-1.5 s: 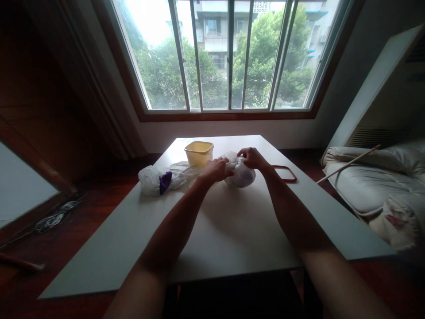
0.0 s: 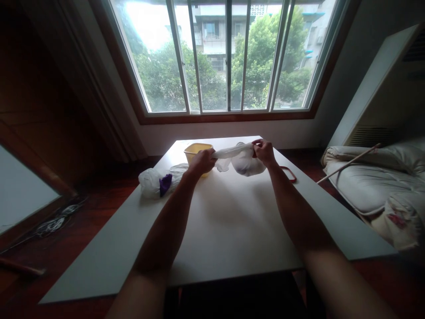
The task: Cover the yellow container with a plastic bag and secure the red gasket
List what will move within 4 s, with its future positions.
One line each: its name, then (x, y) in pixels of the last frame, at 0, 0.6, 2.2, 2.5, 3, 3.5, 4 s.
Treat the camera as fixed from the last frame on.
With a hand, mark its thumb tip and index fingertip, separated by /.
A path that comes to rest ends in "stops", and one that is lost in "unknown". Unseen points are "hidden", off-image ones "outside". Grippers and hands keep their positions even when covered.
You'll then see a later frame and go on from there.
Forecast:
knotted, filled white plastic bag: (247, 161) (283, 158) stops
yellow plastic container: (197, 155) (199, 158) (232, 169) stops
purple cloth: (165, 183) (165, 183) (165, 183) (165, 183) (169, 184) (214, 155) (227, 167)
left hand: (216, 158)/(216, 157) (211, 159)/(205, 147) (227, 169)/(225, 168) (211, 162)/(211, 156) (185, 178)/(176, 181) (212, 153)/(211, 154) (224, 157)/(228, 154)
right hand: (253, 146)/(250, 144) (265, 148)/(272, 143) (241, 154)/(239, 154) (239, 154)/(238, 155) (239, 154)/(238, 155) (233, 153)/(230, 147) (231, 160)/(230, 159)

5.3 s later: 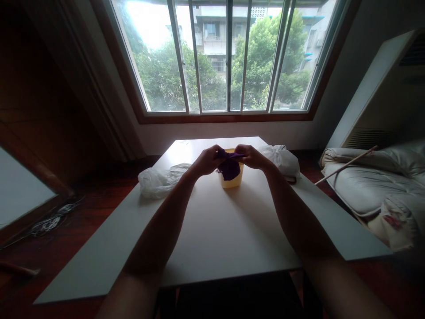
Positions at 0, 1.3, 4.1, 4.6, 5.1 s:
yellow plastic container: (231, 172) (231, 172) (238, 172) stops
purple cloth: (229, 166) (239, 158) (235, 175) (237, 175) (239, 176)
left hand: (224, 160)/(223, 156) (226, 166)/(218, 143) (230, 185)/(225, 160) (232, 185)/(230, 163) (231, 185)/(229, 162)
right hand: (233, 159)/(236, 158) (241, 153)/(241, 152) (235, 185)/(234, 185) unknown

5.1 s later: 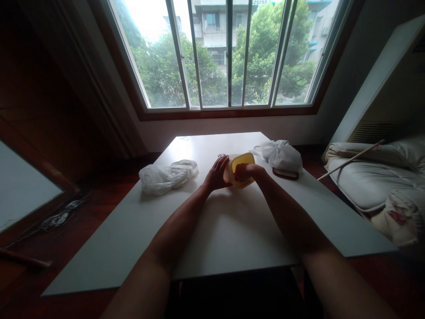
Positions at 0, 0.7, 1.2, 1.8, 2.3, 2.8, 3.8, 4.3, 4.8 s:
yellow plastic container: (240, 169) (239, 168) (235, 166) (237, 167) (233, 162) stops
purple cloth: (239, 172) (236, 172) (232, 169) (233, 170) (228, 161) (228, 157) (231, 157) (228, 151) (227, 152)
left hand: (232, 181)/(229, 158) (230, 180)/(226, 156) (229, 179)/(221, 154) (230, 179)/(223, 155) (229, 177)/(218, 152) (230, 177)/(219, 153) (231, 176)/(216, 152) stops
right hand: (234, 179)/(235, 178) (235, 182)/(234, 183) (231, 175)/(228, 178) (232, 178)/(229, 180) (222, 170)/(215, 160) (222, 167)/(222, 158) (221, 165)/(226, 156) (220, 163)/(223, 149) (221, 163)/(224, 147)

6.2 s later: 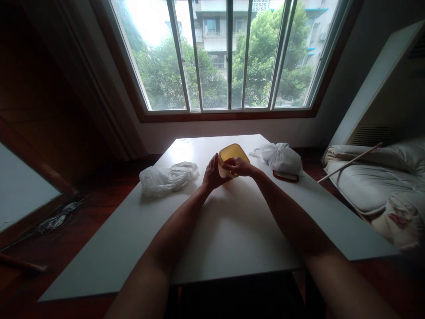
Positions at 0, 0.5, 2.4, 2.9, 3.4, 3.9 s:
yellow plastic container: (232, 161) (236, 163) hidden (223, 162) (223, 162) (230, 156)
purple cloth: (228, 165) hidden (266, 169) stops
empty white plastic bag: (168, 179) (168, 179) (168, 179) (168, 179) (168, 179) (203, 182)
right hand: (221, 167)/(223, 169) (219, 175)/(233, 181) (243, 155)/(242, 150) (235, 161)/(231, 156) (230, 164)/(226, 158) (229, 165)/(229, 152)

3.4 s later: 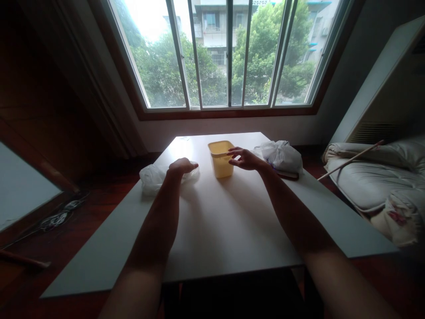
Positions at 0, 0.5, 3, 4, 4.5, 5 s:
yellow plastic container: (222, 159) (229, 154) (227, 144) stops
empty white plastic bag: (166, 177) (201, 180) (215, 164) (206, 178) (219, 163) (192, 167)
left hand: (200, 166)/(191, 170) (209, 158)/(205, 162) (169, 149)/(168, 144) (227, 163)/(226, 155) (209, 134)/(213, 141) (148, 129)/(156, 137)
right hand: (229, 162)/(225, 156) (228, 163)/(228, 150) (267, 147)/(268, 139) (234, 162)/(218, 135) (233, 165)/(232, 156) (251, 148)/(251, 149)

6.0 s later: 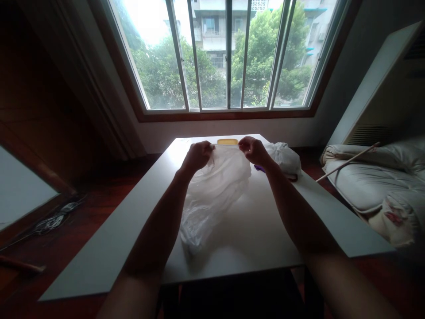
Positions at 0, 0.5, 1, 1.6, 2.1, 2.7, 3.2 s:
yellow plastic container: (227, 146) (227, 146) (227, 146) (227, 146) (227, 146) (241, 154) (237, 163)
empty white plastic bag: (215, 187) (221, 179) (229, 174) (242, 170) (255, 176) (248, 183) (253, 187)
left hand: (213, 146)/(213, 152) (205, 142)/(207, 148) (185, 140)/(190, 145) (237, 159)/(241, 158) (226, 157)/(223, 147) (234, 170)/(231, 169) (231, 181)/(216, 154)
right hand: (240, 148)/(238, 147) (248, 142)/(248, 140) (256, 151)/(258, 150) (240, 160)/(234, 151) (258, 147)/(254, 145) (245, 154)/(244, 156) (245, 160)/(243, 161)

